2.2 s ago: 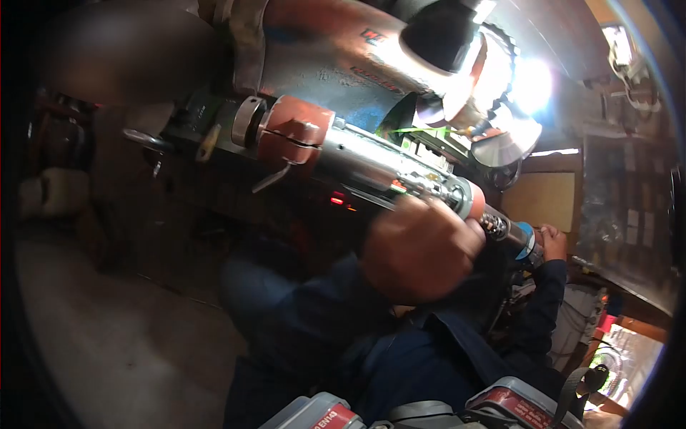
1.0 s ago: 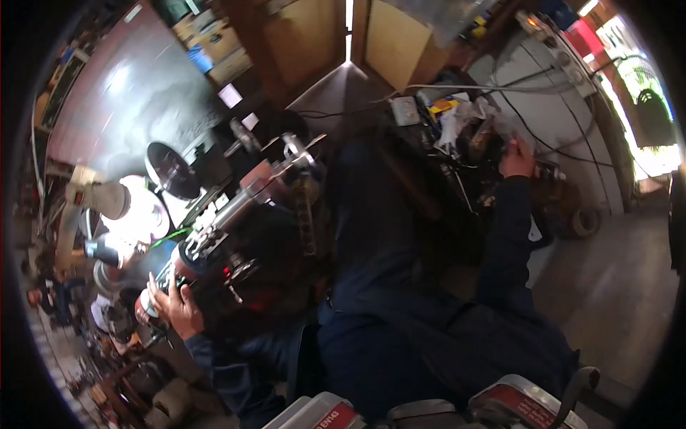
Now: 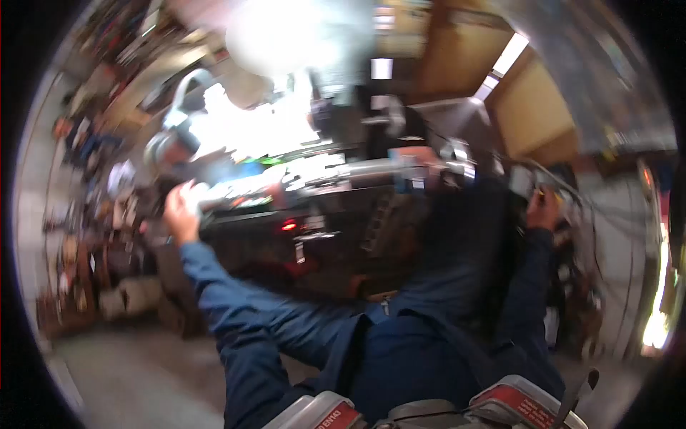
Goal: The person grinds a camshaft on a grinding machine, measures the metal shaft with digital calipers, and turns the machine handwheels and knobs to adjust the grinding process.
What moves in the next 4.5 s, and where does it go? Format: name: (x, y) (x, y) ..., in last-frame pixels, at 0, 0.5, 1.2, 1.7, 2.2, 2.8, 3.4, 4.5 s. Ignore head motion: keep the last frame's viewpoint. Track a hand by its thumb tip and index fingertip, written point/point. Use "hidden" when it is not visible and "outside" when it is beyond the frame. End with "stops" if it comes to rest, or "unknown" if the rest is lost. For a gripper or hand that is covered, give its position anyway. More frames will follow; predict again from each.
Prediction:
black segmented coolant hose: (283, 128) (283, 128) (232, 96) (229, 92) (226, 104) (215, 110) stops
left hand: (184, 190)/(188, 183) (185, 171)/(186, 173) (185, 172)/(185, 174) stops
right hand: (534, 191)/(538, 185) (221, 156)/(245, 142) (221, 157)/(227, 150) (219, 150)/(235, 140) (254, 182)/(254, 164) (243, 215)/(247, 189) (239, 208)/(242, 185) (244, 207)/(245, 182)

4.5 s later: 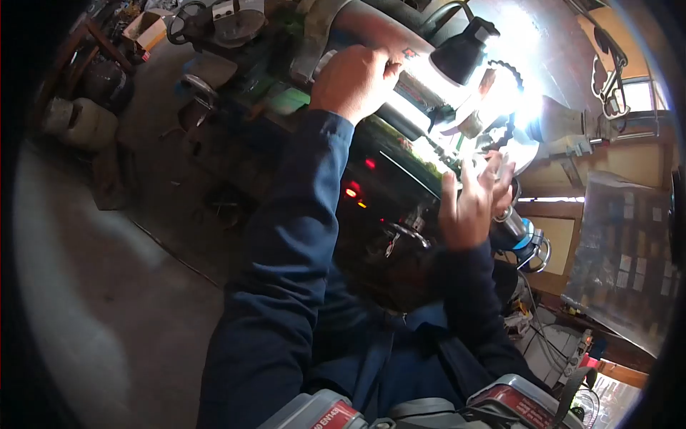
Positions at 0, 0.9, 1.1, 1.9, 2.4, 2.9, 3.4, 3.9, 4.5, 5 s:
black segmented coolant hose: (519, 94) (519, 94) (519, 94) (518, 94) (515, 93) (512, 96) (512, 96) (506, 83) (517, 93) (516, 102)
right hand: (442, 181)/(457, 159) (443, 189)/(453, 174) (451, 177)/(458, 164) (487, 130)/(500, 134) (490, 135)/(492, 140) (438, 168)/(457, 154) (444, 175)/(459, 159) (495, 152)/(497, 127) (488, 142)/(489, 139) (449, 179)/(463, 158)

